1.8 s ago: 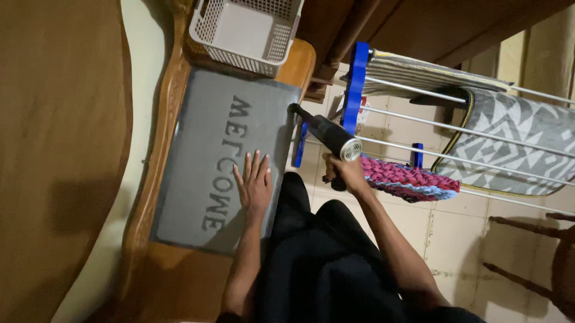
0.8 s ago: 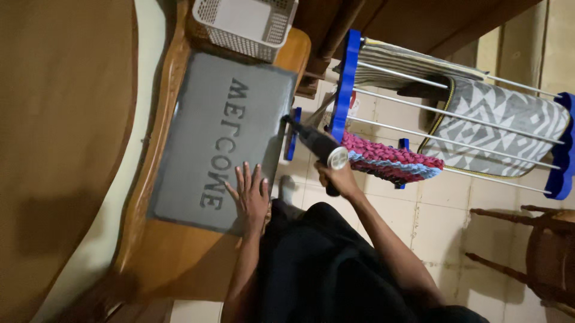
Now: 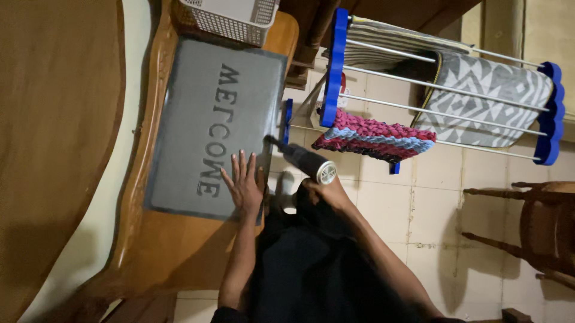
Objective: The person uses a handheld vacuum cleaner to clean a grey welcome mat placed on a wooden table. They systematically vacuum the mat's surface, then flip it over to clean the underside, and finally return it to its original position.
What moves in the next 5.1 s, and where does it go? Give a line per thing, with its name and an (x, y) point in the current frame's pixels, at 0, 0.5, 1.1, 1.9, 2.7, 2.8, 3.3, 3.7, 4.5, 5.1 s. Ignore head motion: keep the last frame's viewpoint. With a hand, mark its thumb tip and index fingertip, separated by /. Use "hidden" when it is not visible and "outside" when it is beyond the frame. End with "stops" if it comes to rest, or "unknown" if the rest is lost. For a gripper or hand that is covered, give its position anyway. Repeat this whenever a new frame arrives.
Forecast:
black handheld vacuum cleaner: (310, 163) (308, 163) (312, 164) (301, 172) (312, 167) (313, 175) (311, 173) (314, 178) (318, 183) (316, 199)
right hand: (305, 183)/(308, 180) (307, 185)/(309, 164) (307, 186)/(310, 163) (301, 195)/(303, 159) (312, 189)/(312, 188) (316, 194)/(313, 191) (313, 195)/(312, 194) (317, 199)/(314, 183) (318, 206)/(317, 189) (318, 223)/(314, 183)

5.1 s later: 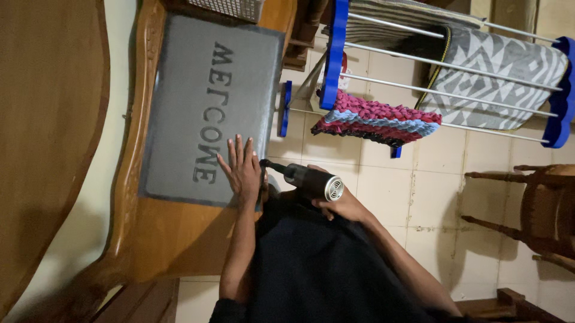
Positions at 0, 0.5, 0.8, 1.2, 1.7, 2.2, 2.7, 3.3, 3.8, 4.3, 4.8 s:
black handheld vacuum cleaner: (314, 181) (319, 186) (329, 178) (337, 181) (334, 193) (329, 200) (323, 186) (321, 206) (313, 227) (317, 220) (326, 212)
left hand: (253, 155)/(249, 140) (258, 158)/(253, 144) (269, 182)/(256, 161) (277, 199)/(252, 180) (277, 196)/(262, 188) (284, 210)/(278, 201) (290, 217)/(288, 208) (292, 212)/(286, 201) (252, 202)/(246, 188) stops
right hand: (315, 205)/(311, 165) (326, 210)/(316, 169) (331, 201)/(326, 161) (341, 205)/(330, 166) (346, 213)/(330, 178) (335, 221)/(322, 185) (325, 209)/(326, 201) (323, 227)/(316, 191) (314, 246)/(310, 210) (314, 241)/(317, 218) (319, 232)/(322, 234)

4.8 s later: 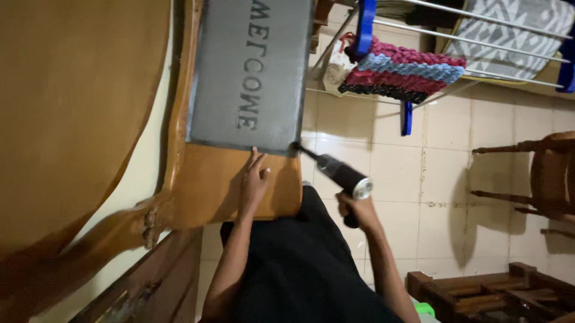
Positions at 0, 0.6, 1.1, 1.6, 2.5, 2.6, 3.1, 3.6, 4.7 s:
black handheld vacuum cleaner: (344, 177) (340, 169) (304, 176) (304, 164) (243, 162) (247, 164) (286, 171) (326, 180) (324, 164)
left hand: (268, 171)/(264, 155) (264, 167)/(259, 152) (254, 173)/(251, 154) (247, 172)/(244, 153) (224, 172)/(210, 161) (224, 171)/(208, 158) (217, 168)/(198, 154) (220, 169)/(196, 155) (249, 175)/(246, 157)
right hand: (337, 195)/(340, 198) (331, 188)/(336, 187) (302, 197)/(302, 159) (304, 187)/(303, 150) (249, 183)/(242, 155) (251, 185)/(249, 167) (288, 193)/(286, 178) (322, 200)/(327, 203) (317, 185)/(326, 149)

